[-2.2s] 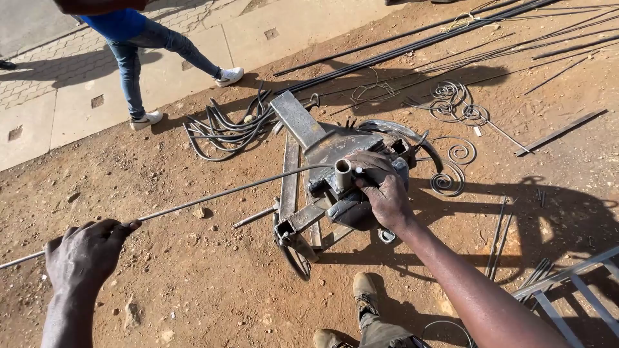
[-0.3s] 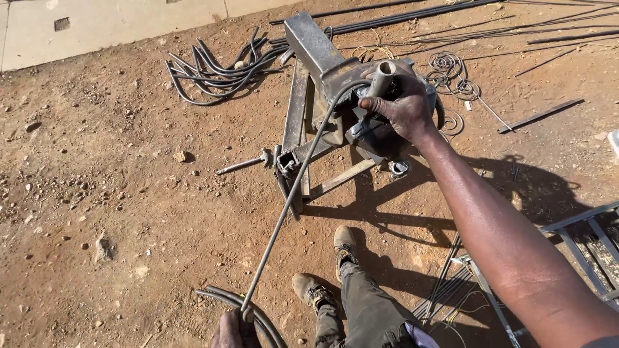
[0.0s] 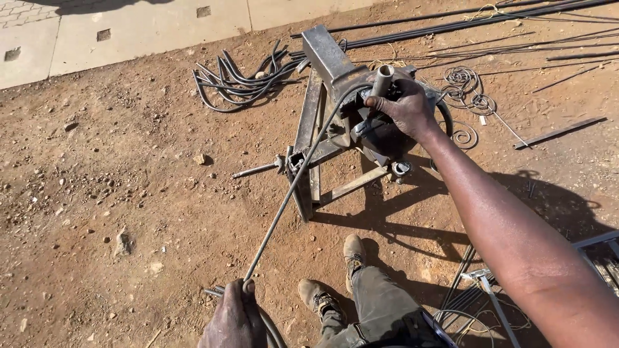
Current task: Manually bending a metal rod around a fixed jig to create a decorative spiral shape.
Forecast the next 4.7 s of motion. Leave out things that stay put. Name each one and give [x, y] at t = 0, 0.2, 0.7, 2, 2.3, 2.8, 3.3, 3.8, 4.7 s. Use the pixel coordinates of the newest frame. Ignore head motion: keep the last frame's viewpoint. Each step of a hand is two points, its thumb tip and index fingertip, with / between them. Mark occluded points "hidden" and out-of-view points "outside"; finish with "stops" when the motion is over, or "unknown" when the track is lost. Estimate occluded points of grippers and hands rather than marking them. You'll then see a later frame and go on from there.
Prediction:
long thin metal rod with a curled end: [279, 222] [274, 214] [246, 242] [273, 214] [275, 213] [278, 234] [292, 229] [273, 160] [257, 184]
left hand: [248, 281]/[248, 291] [243, 277]/[242, 287] [194, 338]/[198, 338] [248, 266]/[248, 285] [251, 251]/[253, 266] [231, 276]/[227, 292] [254, 289]/[253, 297] [283, 206]/[289, 199] [304, 217]/[306, 220]
right hand: [367, 98]/[375, 84] [369, 94]/[375, 85] [452, 89]/[447, 83] [405, 152]/[399, 151] [407, 155]/[402, 150] [412, 208]/[412, 196] [422, 203]/[426, 187] [461, 153]/[463, 131] [392, 129]/[411, 133]

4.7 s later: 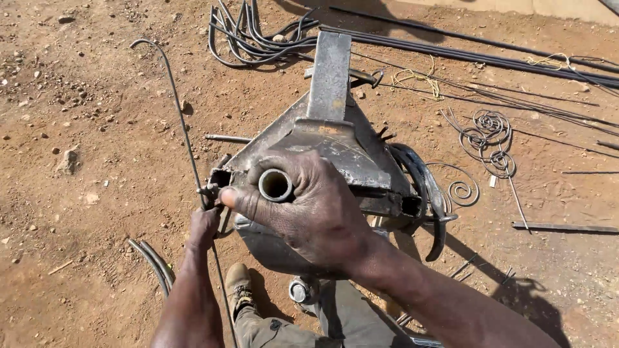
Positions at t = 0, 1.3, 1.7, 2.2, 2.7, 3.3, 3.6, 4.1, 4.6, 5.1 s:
long thin metal rod with a curled end: [191, 155] [177, 261] hidden hidden hidden outside [116, 334] outside outside outside
left hand: [231, 211]/[234, 215] outside unknown
right hand: [226, 193]/[260, 210] [288, 283]/[300, 247] [337, 223]/[311, 176] [338, 219]/[300, 208] [350, 230]/[304, 212] [357, 241]/[322, 209] [362, 246]/[323, 204] [352, 227]/[324, 198] [394, 281]/[316, 212] [345, 277]/[316, 218]

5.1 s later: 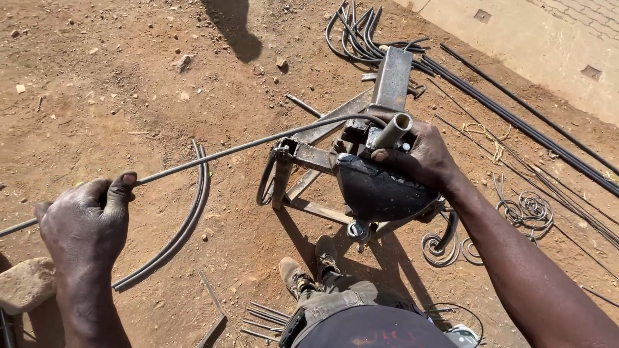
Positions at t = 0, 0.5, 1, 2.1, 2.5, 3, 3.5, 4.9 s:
long thin metal rod with a curled end: [218, 155] [215, 163] [203, 168] [266, 251] [305, 250] [323, 248] [342, 256] hidden
left hand: [131, 175]/[122, 202] [132, 178]/[130, 211] [133, 183]/[131, 217] [247, 345]/outside outside outside outside unknown
right hand: [374, 156]/[372, 125] [375, 157]/[366, 115] [373, 154]/[360, 113] [379, 154]/[367, 111] [375, 157]/[359, 115] [378, 160]/[354, 120] [373, 154]/[351, 124] [363, 106]/[347, 118]

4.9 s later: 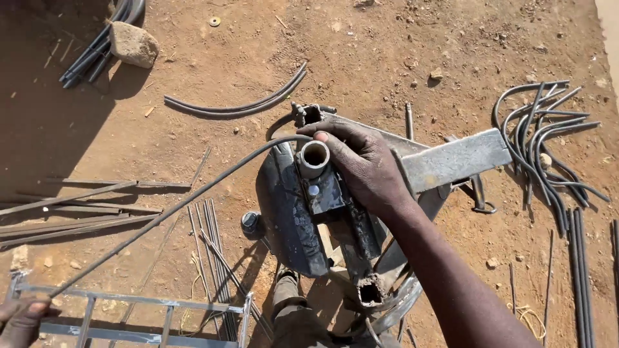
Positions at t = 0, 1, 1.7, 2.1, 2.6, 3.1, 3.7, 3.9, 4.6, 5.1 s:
long thin metal rod with a curled end: hidden [174, 232] [240, 303] [296, 253] [239, 343] [228, 342] [242, 338] outside outside outside
right hand: [316, 132]/[300, 129] [325, 145]/[307, 141] [330, 106]/[336, 126] [323, 105]/[321, 125] [319, 130]/[322, 142] [328, 124]/[348, 135] [322, 124]/[336, 141] [324, 125]/[329, 141] [337, 128]/[306, 130] [329, 121]/[310, 139]

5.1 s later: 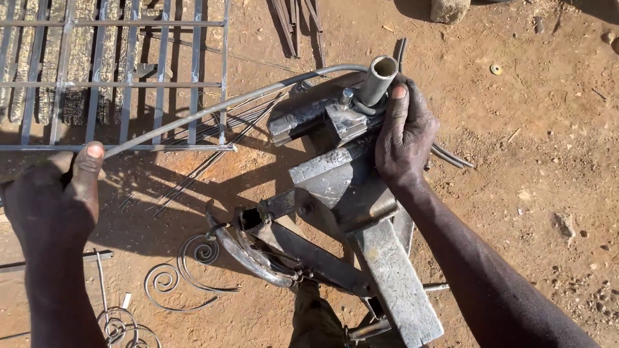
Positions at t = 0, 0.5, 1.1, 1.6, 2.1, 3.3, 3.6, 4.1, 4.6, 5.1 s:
long thin metal rod with a curled end: [189, 118] [234, 193] [261, 221] [225, 211] hidden [246, 242] [248, 237] [260, 240] [274, 262] [334, 248]
left hand: [99, 147]/[91, 183] [187, 312]/[182, 324] outside [199, 346]/outside unknown
right hand: [404, 88]/[383, 86] [412, 91]/[394, 68] [399, 87]/[391, 65] [404, 88]/[385, 73] [388, 88]/[376, 67] [397, 61]/[361, 86] [375, 55]/[371, 81] [371, 61]/[368, 81] [368, 60]/[369, 76] [359, 59]/[355, 67]

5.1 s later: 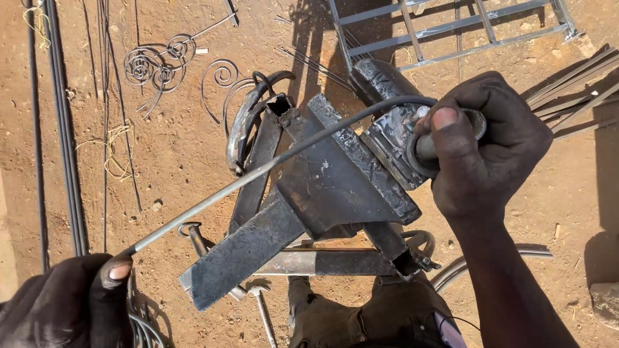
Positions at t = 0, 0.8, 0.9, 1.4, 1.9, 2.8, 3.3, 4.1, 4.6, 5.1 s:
long thin metal rod with a curled end: [247, 178] [222, 192] [213, 195] [222, 195] [240, 195] [252, 202] [267, 280] [244, 261] [276, 266] [323, 269]
left hand: [121, 260]/[117, 268] [133, 289]/[139, 293] [131, 288]/[141, 291] [137, 279]/[152, 276] [134, 286]/[140, 281] [165, 271]/[163, 286] outside outside outside outside
right hand: [442, 104]/[437, 114] [442, 104]/[415, 89] [442, 101]/[413, 87] [533, 110]/[434, 93] [476, 141]/[402, 118] [438, 156]/[415, 137] [402, 157]/[429, 158] [450, 182]/[395, 114] [448, 173]/[395, 94] [455, 172]/[388, 102]

